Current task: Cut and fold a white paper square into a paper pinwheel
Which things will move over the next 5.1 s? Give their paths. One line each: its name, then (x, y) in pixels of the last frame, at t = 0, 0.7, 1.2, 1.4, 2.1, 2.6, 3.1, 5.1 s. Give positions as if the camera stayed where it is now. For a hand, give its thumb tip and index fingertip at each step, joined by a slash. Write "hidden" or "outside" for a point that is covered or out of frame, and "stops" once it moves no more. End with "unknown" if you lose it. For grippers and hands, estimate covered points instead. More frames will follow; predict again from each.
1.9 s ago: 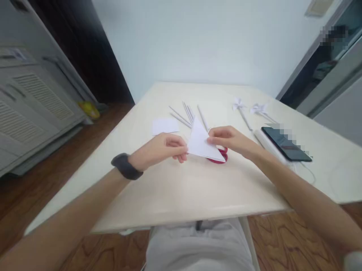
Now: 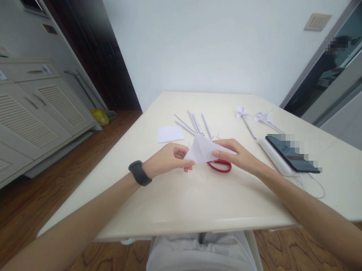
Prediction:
white paper folded into a triangle: (204, 150) (205, 159) (204, 164) (206, 164) (194, 160) (193, 151) (190, 144) (181, 153)
left hand: (196, 164)/(195, 166) (202, 167)/(204, 163) (202, 165)/(203, 168) (201, 162)/(202, 162) (190, 143)/(188, 143) (200, 156)/(203, 150) (197, 156)/(199, 147) (189, 158)/(190, 155)
right hand: (212, 153)/(214, 161) (207, 151)/(210, 156) (205, 153)/(208, 157) (208, 151)/(211, 156) (208, 163)/(217, 164) (206, 156)/(214, 160) (217, 163)/(215, 158) unknown

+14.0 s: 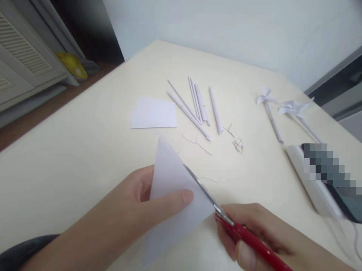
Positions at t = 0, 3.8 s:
white paper folded into a triangle: (173, 202) (165, 191)
red-handled scissors: (226, 219) (241, 219)
left hand: (187, 198)/(200, 174) (172, 175)/(189, 155)
right hand: (231, 240)/(229, 263) outside/(245, 256)

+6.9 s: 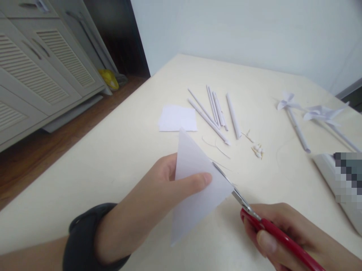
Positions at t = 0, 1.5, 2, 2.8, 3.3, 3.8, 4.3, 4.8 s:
white paper folded into a triangle: (196, 187) (197, 182) (196, 182) (196, 170) (213, 206) (211, 203) (207, 199) (210, 202)
red-handled scissors: (253, 216) hidden (261, 217) (281, 214) (284, 248) (276, 236) (269, 229) (267, 227)
left hand: (211, 179)/(218, 158) (216, 177)/(220, 169) (217, 178)/(217, 170) (221, 173)/(220, 146) (253, 227)/(240, 188) (251, 224)/(240, 186) (246, 219)/(235, 176) (245, 220)/(237, 180)

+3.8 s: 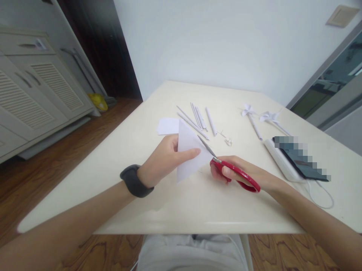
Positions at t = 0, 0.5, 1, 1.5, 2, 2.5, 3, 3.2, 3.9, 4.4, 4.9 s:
white paper folded into a triangle: (189, 151) (188, 152) (190, 152) (189, 152) (189, 153) (190, 153) (190, 154) (189, 154) (190, 154) (191, 156) (194, 160)
left hand: (204, 150)/(204, 145) (203, 151)/(203, 143) (203, 151)/(203, 144) (201, 151)/(204, 141) (200, 150)/(204, 140) (199, 147)/(203, 141) (201, 145)/(203, 141) (200, 145)/(203, 140) (199, 141)/(202, 139) (202, 144)/(204, 143) (204, 148)/(207, 145)
right hand: (222, 170)/(220, 181) (217, 170)/(221, 180) (216, 169)/(222, 181) (216, 170)/(222, 183) (214, 169)/(224, 181) (215, 170)/(225, 184) (215, 170)/(224, 187) (214, 170)/(226, 187) (214, 168)/(228, 181) (219, 167)/(228, 183) (214, 170)/(226, 183)

